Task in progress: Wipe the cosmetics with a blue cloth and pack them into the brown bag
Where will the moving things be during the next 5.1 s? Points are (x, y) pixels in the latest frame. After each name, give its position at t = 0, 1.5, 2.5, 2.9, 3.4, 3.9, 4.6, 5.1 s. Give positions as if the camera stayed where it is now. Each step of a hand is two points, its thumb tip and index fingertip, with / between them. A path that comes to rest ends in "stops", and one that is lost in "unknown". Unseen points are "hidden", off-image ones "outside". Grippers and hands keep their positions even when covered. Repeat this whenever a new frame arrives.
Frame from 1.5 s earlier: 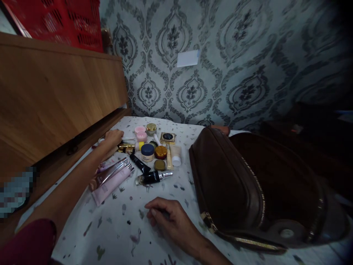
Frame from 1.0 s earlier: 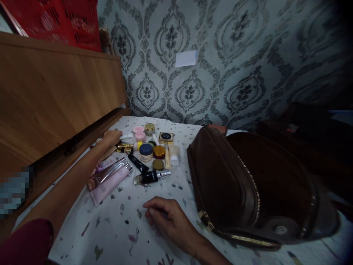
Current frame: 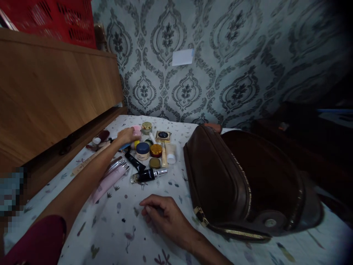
blue cloth: (124, 147) (122, 188) (113, 192) (123, 193) (142, 196) (139, 191) (127, 203) (138, 192)
tall pink jar: (137, 133) (134, 181) (125, 184) (140, 187) (148, 193) (146, 197) (140, 201) (152, 182)
black bottle with silver cap: (148, 175) (148, 175) (139, 167) (137, 163) stops
left hand: (141, 137)/(134, 133) (134, 188)/(134, 171) (126, 192)/(125, 173) (138, 198)/(136, 174) (146, 198)/(154, 188) (145, 191)/(149, 183) (139, 174)/(139, 187) (150, 198)/(146, 169)
right hand: (145, 209)/(138, 208) (161, 188)/(152, 175) (144, 177)/(142, 170) (134, 202)/(140, 176) (138, 206)/(145, 189) (139, 208)/(144, 189) (132, 215)/(139, 192) (142, 193)/(150, 175)

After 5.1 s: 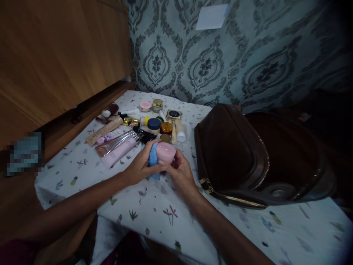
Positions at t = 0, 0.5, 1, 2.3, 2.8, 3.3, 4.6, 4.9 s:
blue cloth: (153, 160) (149, 156) (146, 160) (148, 161) (147, 155) (149, 157) (149, 169) (148, 168)
left hand: (166, 165)/(161, 141) (164, 170)/(160, 143) (158, 161)/(151, 149) (156, 151)/(161, 152) (158, 156)/(161, 148) (159, 158)/(158, 152) (159, 150)/(165, 149) (155, 147)/(158, 151)
right hand: (158, 160)/(163, 148) (162, 158)/(160, 145) (164, 158)/(160, 154) (156, 167)/(163, 150) (156, 163)/(166, 147) (160, 162)/(169, 146) (157, 165)/(166, 144) (155, 167)/(166, 148)

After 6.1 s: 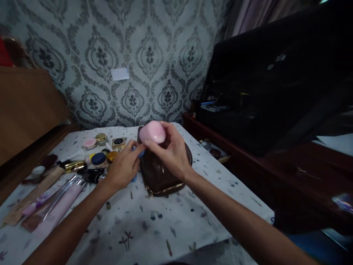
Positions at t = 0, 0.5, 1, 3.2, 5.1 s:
blue cloth: (136, 152) (134, 153) hidden (134, 163) (143, 182)
tall pink jar: (153, 134) (155, 137) (150, 143) (150, 145) hidden
brown leather bag: (161, 169) (164, 160) (162, 158) (160, 161) (162, 159)
left hand: (138, 156)/(148, 148) (139, 158)/(148, 150) (140, 159)/(148, 151) (138, 158)/(144, 153) (151, 181)/(151, 161)
right hand: (145, 139)/(154, 125) (151, 145)/(156, 136) (150, 141)/(153, 141) unknown

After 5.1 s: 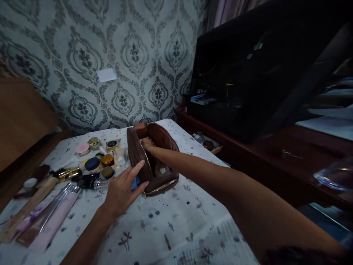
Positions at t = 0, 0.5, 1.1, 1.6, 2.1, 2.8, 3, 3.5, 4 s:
blue cloth: (135, 183) (135, 183) (133, 184) (136, 183) (114, 178) (92, 183) (87, 184) (88, 192) (91, 195)
cream jar with navy lid: (93, 165) (93, 165) (93, 165) (93, 165) (93, 165) (92, 165) (89, 167) (104, 174) (107, 175)
left hand: (144, 181)/(142, 162) (142, 182)/(141, 162) (143, 181)/(141, 162) (146, 181)/(143, 162) (118, 175)/(120, 168) (96, 167)/(89, 163) (94, 168)/(87, 163) (102, 179)/(105, 163) (106, 179)/(109, 165)

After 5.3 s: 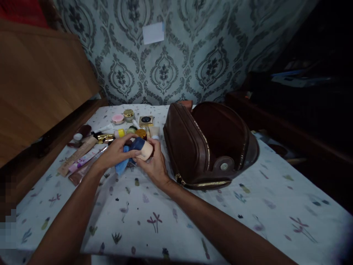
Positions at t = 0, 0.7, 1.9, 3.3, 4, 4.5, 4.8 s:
blue cloth: (122, 163) (121, 164) (132, 165) (107, 167) (103, 167) (98, 160) (104, 159)
cream jar with navy lid: (142, 148) (141, 143) (148, 152) (149, 157) (135, 160) (118, 150) (118, 150)
black bottle with silver cap: (124, 154) (124, 154) (124, 154) (107, 169) (105, 166) (104, 162) (104, 162)
pale pink tube: (95, 173) (95, 173) (95, 173) (93, 183) (93, 184) (92, 173) (92, 173)
left hand: (140, 151)/(139, 138) (138, 149)/(138, 137) (151, 164)/(150, 141) (123, 154)/(118, 157) (110, 153)/(112, 148) (104, 141)/(105, 142) (129, 133)/(129, 131)
right hand: (134, 156)/(146, 139) (142, 148)/(146, 139) (156, 140)/(149, 149) (141, 164)/(146, 147) (131, 168)/(132, 151) (125, 158)/(122, 144) (135, 152)/(131, 148)

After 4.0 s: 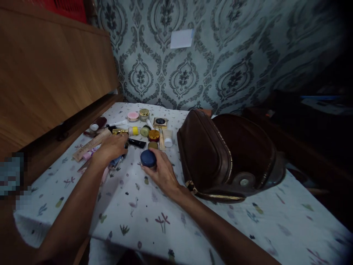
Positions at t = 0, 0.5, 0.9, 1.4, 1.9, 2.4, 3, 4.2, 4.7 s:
blue cloth: (116, 160) (112, 153) (118, 153) (127, 153) (138, 153) (149, 153) (150, 161) (149, 153) (155, 156)
cream jar with navy lid: (148, 159) (132, 147) stops
red jar with amber-gold lid: (154, 135) (154, 135) (154, 135) (154, 134) (153, 141) (161, 157) (159, 159) (155, 158) hidden
pale pink tube: (105, 174) (105, 164) stops
left hand: (124, 148)/(126, 143) (120, 136)/(121, 136) (146, 131)/(145, 130) (158, 135)/(150, 131) (155, 140)/(150, 137) (154, 148)/(155, 142) (152, 144)/(157, 146) (154, 153)/(152, 146) (161, 164)/(158, 146)
right hand: (144, 166)/(147, 150) (139, 156)/(137, 141) (149, 151)/(145, 147) (147, 154)/(144, 150) (144, 147)/(155, 134) (151, 160)/(157, 150) (147, 165)/(152, 151) (152, 152)/(153, 148) (150, 154)/(155, 152)

